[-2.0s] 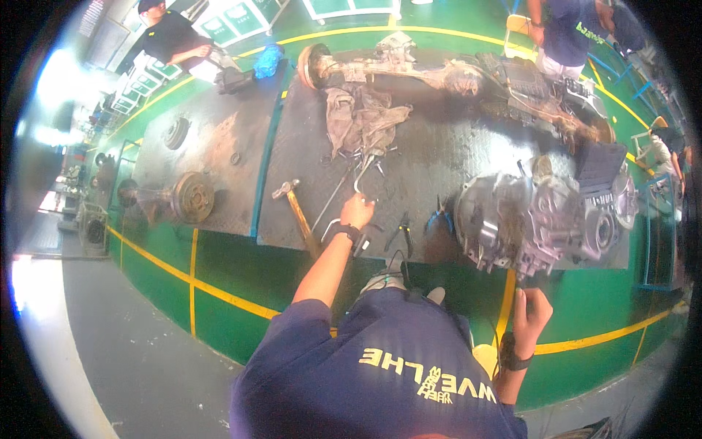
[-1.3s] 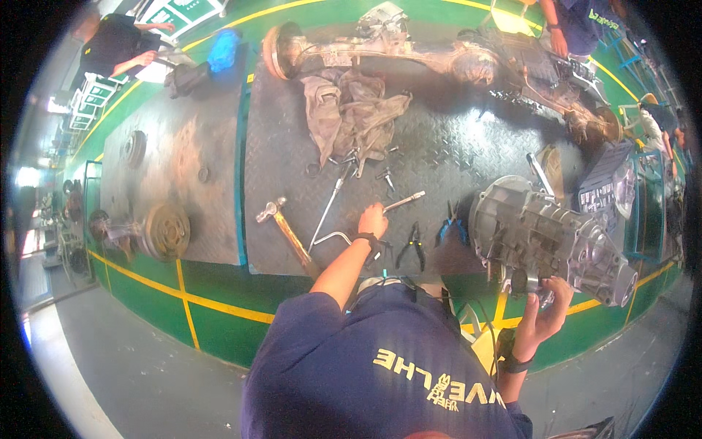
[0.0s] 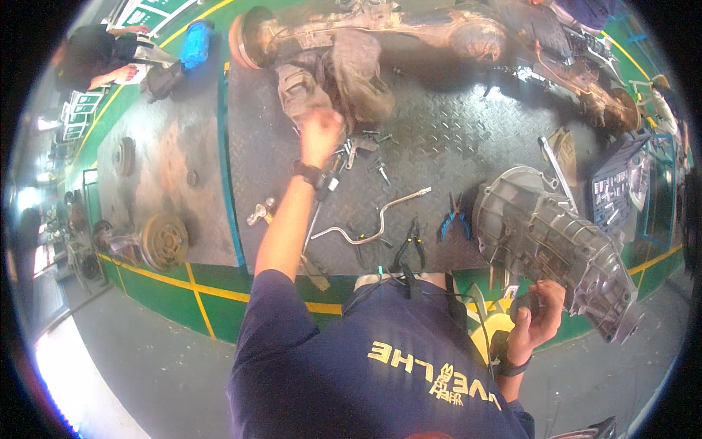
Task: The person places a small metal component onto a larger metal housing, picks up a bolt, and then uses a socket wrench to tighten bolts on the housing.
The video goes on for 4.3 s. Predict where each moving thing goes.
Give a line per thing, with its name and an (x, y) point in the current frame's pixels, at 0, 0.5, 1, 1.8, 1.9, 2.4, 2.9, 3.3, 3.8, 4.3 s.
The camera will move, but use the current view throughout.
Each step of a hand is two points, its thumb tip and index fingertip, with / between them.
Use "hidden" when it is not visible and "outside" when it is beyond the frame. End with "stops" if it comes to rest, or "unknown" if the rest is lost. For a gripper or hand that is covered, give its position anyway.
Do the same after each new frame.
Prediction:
left hand: (337, 120)/(331, 116) (354, 135)/(346, 125) (346, 139)/(343, 124) (354, 134)/(349, 124) (353, 132)/(347, 123) (304, 125)/(297, 124) (306, 148)/(302, 144) (353, 169)/(355, 161) (388, 141)/(381, 135) (362, 171)/(355, 161)

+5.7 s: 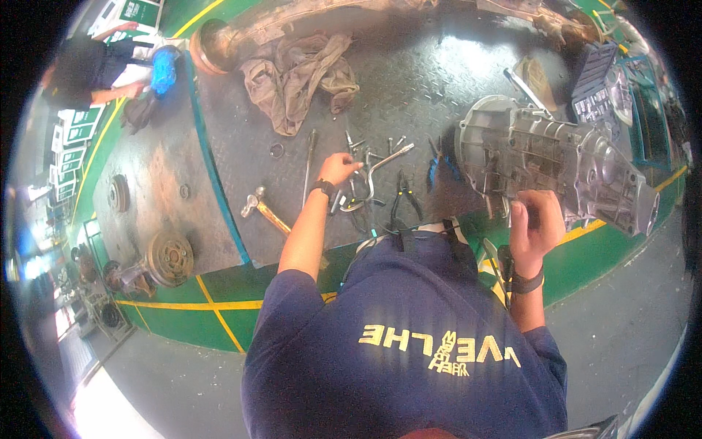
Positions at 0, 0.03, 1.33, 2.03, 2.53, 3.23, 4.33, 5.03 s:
small flat metal bracket: (355, 170) (356, 170) (319, 159) stops
handful of steel bolts: (365, 149) (365, 149) (365, 149) (365, 149) (365, 149) (360, 148) (364, 155) (496, 272)
left hand: (362, 166)/(352, 163) (361, 165)/(351, 162) (352, 165)/(352, 164) (363, 166)/(351, 162) (345, 166)/(342, 162) (358, 140)/(342, 140) (366, 160)/(355, 151) (462, 228)/(465, 242)
right hand: (515, 200)/(525, 197) (514, 200)/(525, 197) (515, 199)/(524, 198) (514, 199)/(524, 199) (515, 199)/(524, 198) (513, 199)/(523, 198) (511, 197)/(522, 199) (496, 264)/(515, 234)

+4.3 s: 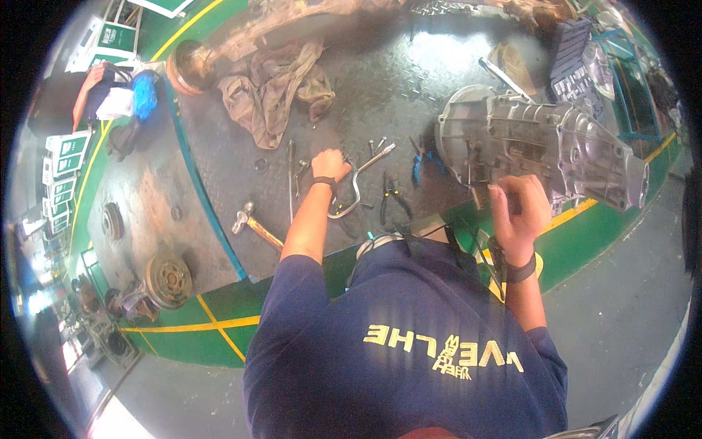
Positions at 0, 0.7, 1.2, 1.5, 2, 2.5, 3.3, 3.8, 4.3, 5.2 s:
handful of steel bolts: (344, 161) (437, 237) (535, 253) (532, 246) (528, 232) (529, 234) (526, 233) (527, 238) (546, 236) (534, 230)
steel bolt: hidden hidden (595, 227) (593, 196) (585, 191) (582, 188) (582, 187) (582, 187) hidden hidden
left hand: (348, 166)/(336, 158) (446, 224)/(452, 238) (551, 238)/(550, 238) (544, 228)/(551, 221) (543, 216)/(550, 206) (549, 212)/(551, 203) (543, 217)/(547, 204) (546, 215)/(547, 200) (563, 214)/(567, 207) (543, 209)/(552, 200)
right hand: (494, 185)/(505, 186) (485, 257)/(500, 224) (593, 236)/(599, 227) (593, 203)/(598, 194) (582, 199)/(589, 189) (582, 192)/(588, 192) (579, 191)/(586, 189) (579, 193)/(587, 190) (570, 238)/(579, 227) (600, 187)/(603, 176)

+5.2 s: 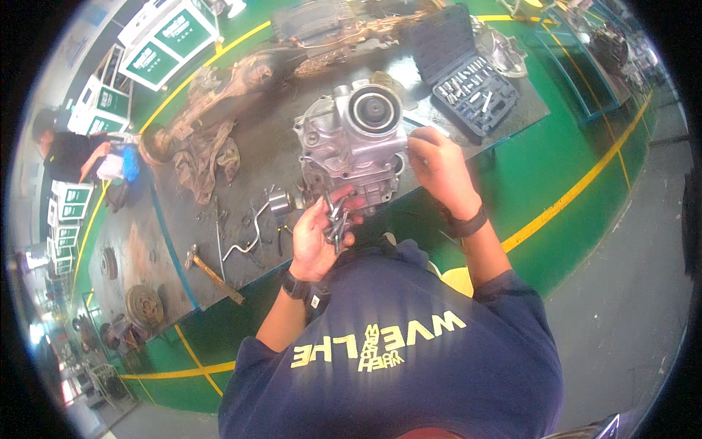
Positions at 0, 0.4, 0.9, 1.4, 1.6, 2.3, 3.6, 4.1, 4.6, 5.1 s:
handful of steel bolts: (337, 223) (340, 220) (334, 227) (332, 238) (338, 236) (325, 233) (273, 210) (266, 189) (274, 170) (245, 178)
steel bolt: hidden hidden hidden hidden (328, 216) (358, 174) hidden hidden hidden hidden
left hand: (319, 198)/(347, 189) (325, 199)/(354, 185) (325, 205)/(346, 188) (315, 206)/(344, 195) (317, 207)/(348, 199) (316, 207)/(327, 200) (258, 184)/(275, 168) (256, 174)/(262, 164) (268, 151)/(273, 153) (236, 180)/(237, 165)
right hand: (412, 155)/(405, 141) (399, 187)/(400, 168) (344, 228)/(346, 220) (336, 232)/(331, 215) (339, 221)/(337, 208) (359, 182)/(369, 181) (333, 153)/(328, 141) (265, 191)/(259, 174) (273, 160)/(273, 149) (307, 113)/(304, 104)

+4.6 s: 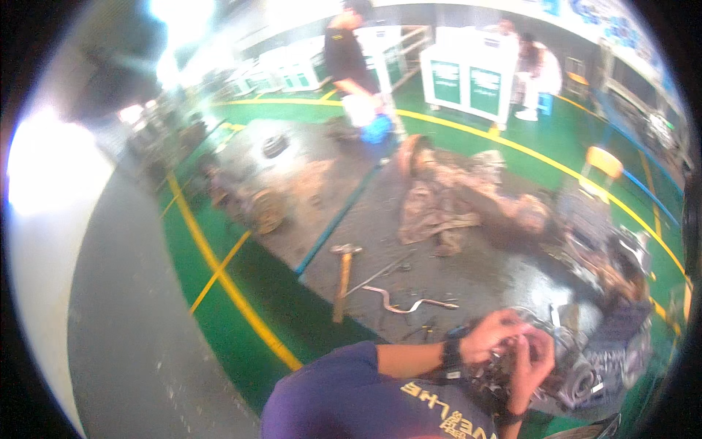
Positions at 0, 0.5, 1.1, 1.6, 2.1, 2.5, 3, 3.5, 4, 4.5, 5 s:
handful of steel bolts: (510, 338) (488, 314) (462, 315) (455, 332) (453, 350) (465, 354) (471, 343) (484, 383) (512, 376) (589, 391) (537, 384)
steel bolt: hidden hidden hidden hidden (474, 340) (502, 354) (633, 371) (588, 330) (570, 332) hidden hidden
steel bolt: hidden hidden hidden hidden hidden hidden hidden hidden hidden (599, 379) (607, 355)
left hand: (522, 326)/(520, 328) (483, 308)/(492, 298) (467, 299)/(477, 295) (468, 315)/(478, 315) (470, 336)/(471, 347) (478, 337)/(488, 343) (471, 324)/(478, 332) (482, 369)/(489, 363) (521, 359)/(522, 352) (587, 394)/(589, 388) (541, 381)/(540, 351)
right hand: (523, 339)/(529, 333) (561, 338)/(567, 334) (554, 339)/(559, 334) (545, 340)/(551, 337) (470, 349)/(479, 337) (501, 366)/(511, 359) (631, 389)/(641, 377) (592, 333)/(595, 323) (574, 336)/(573, 332) (601, 382)/(606, 367) (608, 363)/(610, 353)

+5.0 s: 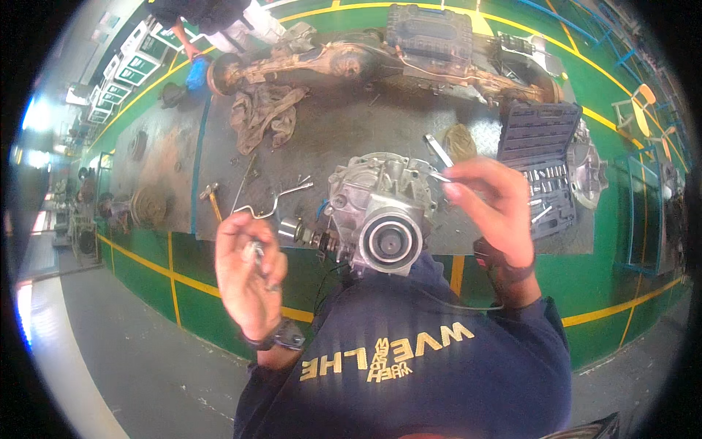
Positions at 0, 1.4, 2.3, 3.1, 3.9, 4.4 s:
handful of steel bolts: (256, 255) (395, 277) (301, 254) (311, 250) (226, 238) hidden
left hand: (251, 250)/(243, 213) (401, 288)/(407, 207) (311, 267)/(286, 206) (317, 259)/(293, 198) (222, 247)/(216, 225) (292, 235)/(293, 233)
right hand: (452, 189)/(450, 173) (416, 283)/(414, 263) (440, 214)/(441, 204) (428, 215)/(440, 211) (470, 202)/(467, 184) (469, 268)/(477, 276)

